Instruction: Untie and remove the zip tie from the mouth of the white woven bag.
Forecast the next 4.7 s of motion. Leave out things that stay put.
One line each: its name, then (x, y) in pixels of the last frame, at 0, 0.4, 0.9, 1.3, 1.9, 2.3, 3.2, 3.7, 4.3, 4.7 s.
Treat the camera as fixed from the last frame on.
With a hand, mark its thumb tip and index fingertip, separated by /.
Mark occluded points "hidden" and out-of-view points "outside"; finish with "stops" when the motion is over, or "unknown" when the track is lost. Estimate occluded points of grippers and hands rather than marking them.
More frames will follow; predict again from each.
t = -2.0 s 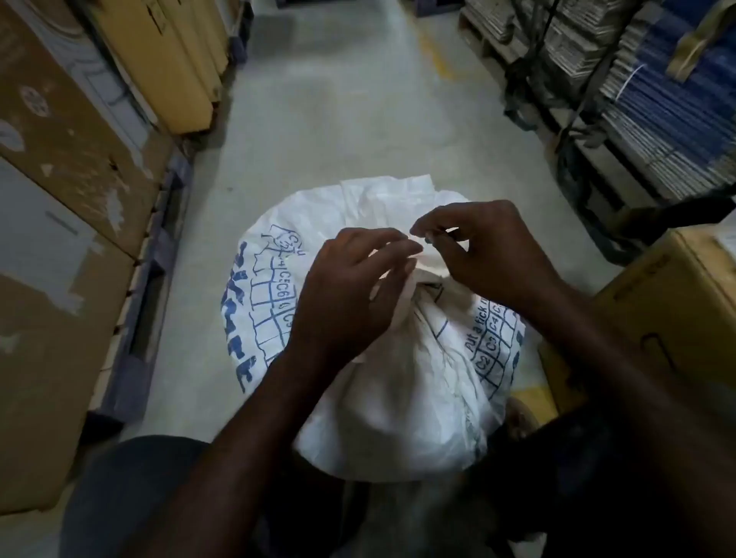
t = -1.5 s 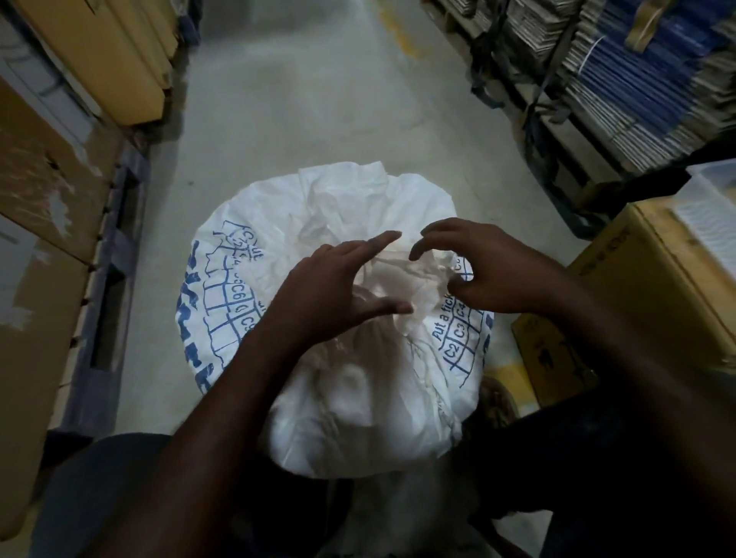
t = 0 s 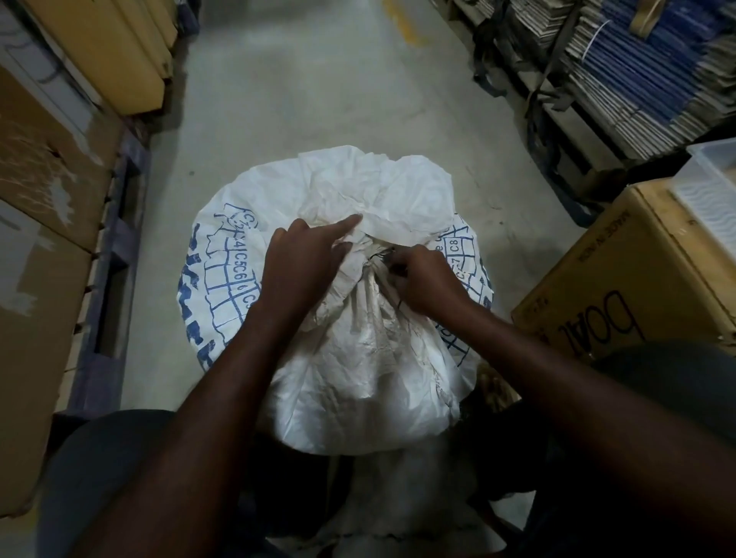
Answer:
black zip tie: (377, 255) (366, 259) (351, 255) (342, 251) stops
left hand: (346, 239)/(355, 205) (330, 235)/(344, 208) (318, 248)/(350, 232) (331, 266)/(347, 217) (343, 253)/(337, 230) (335, 262)/(336, 244) (327, 247)/(342, 240) (329, 263)/(341, 239) (335, 257)/(341, 244) (336, 253)/(337, 252)
right hand: (397, 275)/(392, 274) (372, 272)/(371, 259) (349, 272)/(365, 275) (369, 257)/(357, 257) (344, 264)/(355, 245) (355, 247)/(355, 241) (369, 252)/(354, 246) (355, 258)/(348, 244) (358, 252)/(347, 248) (357, 254)/(345, 251)

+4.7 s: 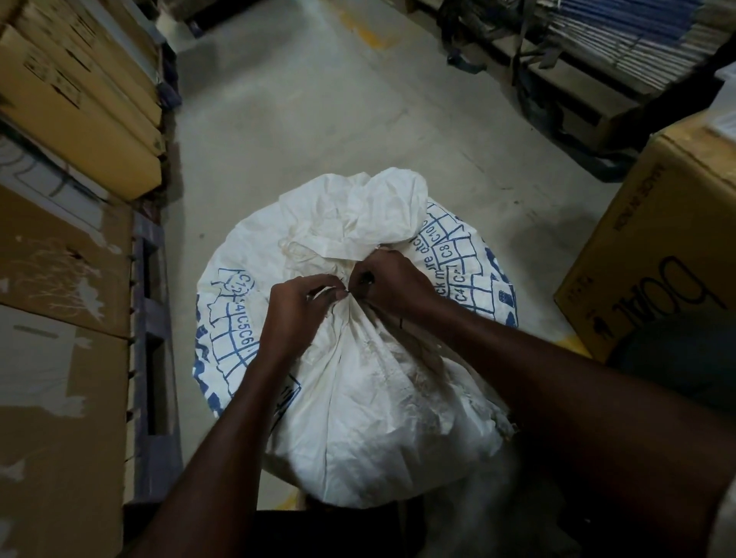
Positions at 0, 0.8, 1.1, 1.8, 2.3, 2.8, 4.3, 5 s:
black zip tie: (347, 291) (349, 289) (353, 290) (368, 284) (343, 283) (349, 282) (453, 286) (447, 232)
left hand: (341, 296)/(342, 294) (341, 292)/(343, 288) (339, 291)/(341, 288) (341, 289)/(344, 282) (333, 286)/(343, 278) (338, 284)/(345, 277) (444, 312)/(449, 310) (420, 216)/(433, 215)
right hand: (364, 290)/(351, 290) (360, 293)/(355, 289) (364, 296)/(361, 289) (397, 288)/(378, 284) (342, 301)/(341, 290) (358, 297)/(359, 299) (463, 258)/(456, 244) (473, 253)/(462, 249)

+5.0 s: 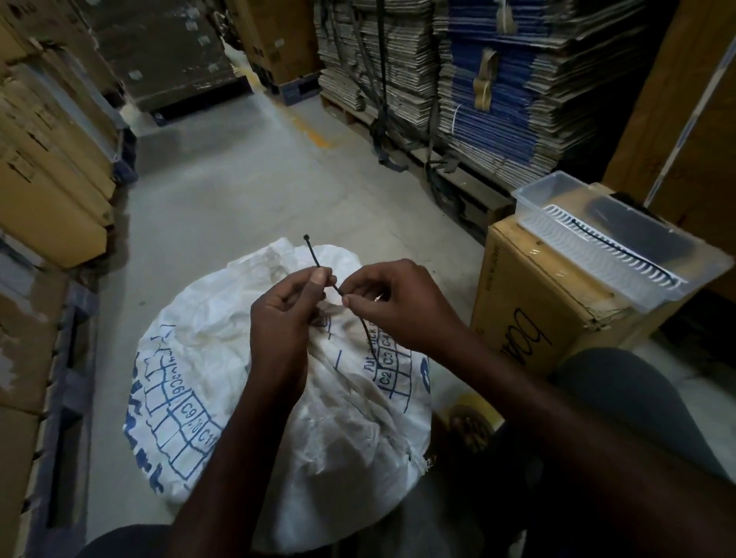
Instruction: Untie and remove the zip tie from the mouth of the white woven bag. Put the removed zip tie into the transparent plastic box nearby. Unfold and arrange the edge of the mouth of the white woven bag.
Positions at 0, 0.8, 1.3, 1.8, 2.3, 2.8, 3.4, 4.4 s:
black zip tie: (335, 286) (620, 200) (591, 228) hidden hidden hidden hidden hidden
left hand: (317, 276)/(327, 276) (484, 310)/(492, 305) (491, 302)/(498, 299) (462, 303)/(471, 297) (225, 332)/(231, 323) (209, 339)/(176, 311) (226, 343)/(215, 326) (297, 386)/(282, 332)
right hand: (351, 300)/(344, 297) (641, 233)/(629, 228) (606, 253)/(603, 243) (565, 218)/(559, 205) (296, 300)/(282, 283) (278, 294)/(254, 244) (301, 352)/(293, 354) (312, 359)/(290, 356)

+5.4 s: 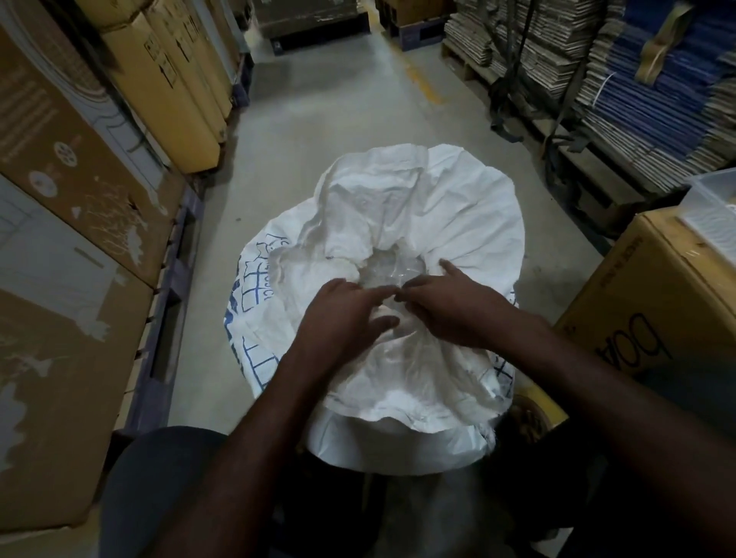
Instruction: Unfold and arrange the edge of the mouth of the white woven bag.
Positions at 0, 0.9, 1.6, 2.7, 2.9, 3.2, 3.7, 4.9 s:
white woven bag: (382, 313) (386, 297) (366, 299) (361, 291) (366, 284) (363, 289) (367, 286) (361, 293)
left hand: (397, 314)/(396, 288) (372, 360)/(403, 289) (343, 265)/(346, 242) (375, 294)/(376, 274) (370, 329)/(370, 322) (353, 337)/(356, 314) (360, 384)/(353, 316) (346, 342)/(352, 314)
right hand: (411, 303)/(396, 296) (406, 252)/(383, 238) (393, 243)/(379, 239) (403, 292)/(385, 289) (428, 328)/(409, 317) (395, 392)/(387, 379) (387, 368)/(383, 361) (391, 353)/(372, 285)

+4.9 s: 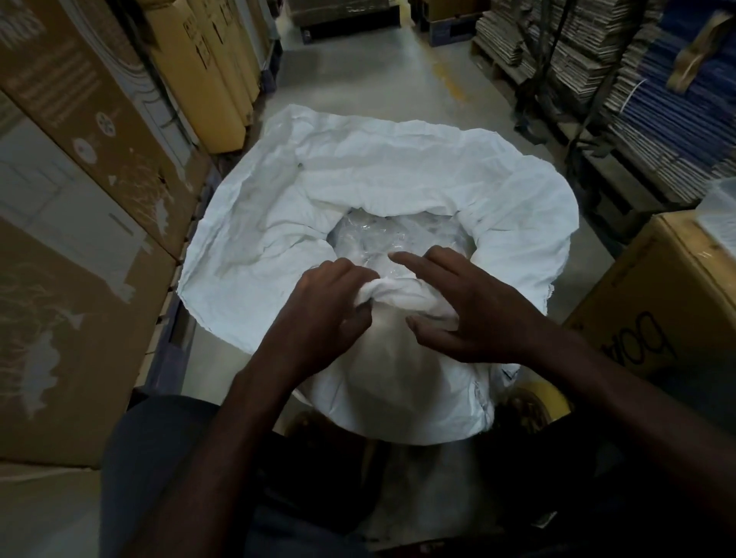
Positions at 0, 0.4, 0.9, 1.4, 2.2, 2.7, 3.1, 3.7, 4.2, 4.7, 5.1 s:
left hand: (368, 306)/(375, 282) (368, 298)/(368, 290) (387, 317)/(387, 270) (365, 300)/(376, 257) (372, 286)/(386, 251) (367, 284)/(371, 275) (360, 285)/(356, 260) (366, 278)/(375, 261) (393, 280)/(387, 265) (366, 271)/(360, 272) (437, 300)/(423, 251)
right hand: (411, 316)/(398, 254) (430, 291)/(413, 277) (421, 320)/(395, 273) (432, 293)/(402, 254) (421, 280)/(399, 253) (436, 272)/(434, 262) (438, 294)/(397, 258) (417, 296)/(400, 247) (453, 281)/(427, 242) (445, 324)/(424, 244) (455, 273)/(435, 241)

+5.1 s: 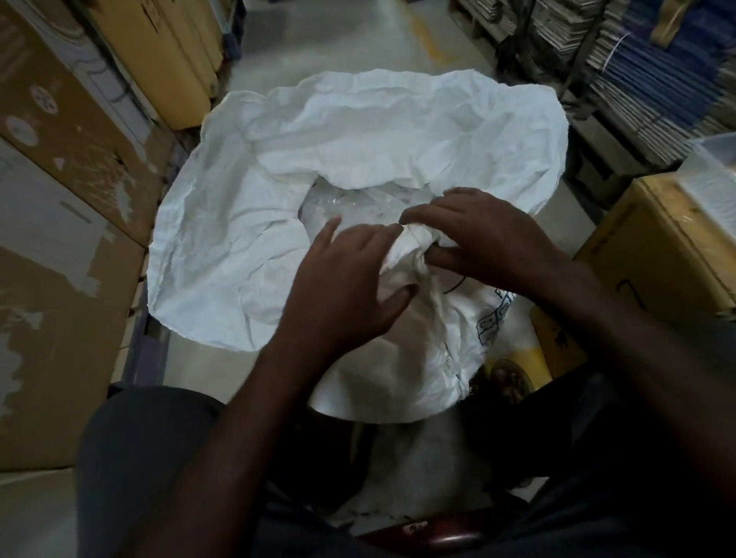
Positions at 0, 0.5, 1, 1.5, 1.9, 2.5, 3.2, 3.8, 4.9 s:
white woven bag: (359, 239) (357, 234) (350, 231) (360, 232) (357, 232) (317, 226) (303, 250) (307, 255) (319, 264)
left hand: (409, 283)/(393, 230) (394, 250)/(374, 210) (374, 265)/(388, 236) (419, 295)/(412, 270) (387, 301)/(384, 279) (258, 248)/(273, 207) (325, 342)/(308, 260) (343, 277)/(331, 238) (360, 345)/(362, 311)
right hand: (428, 252)/(406, 218) (418, 269)/(393, 209) (417, 291)/(391, 232) (422, 268)/(423, 243) (428, 302)/(389, 257) (392, 277)/(394, 240) (369, 260)/(354, 252) (392, 257)/(352, 240) (387, 311)/(372, 291)

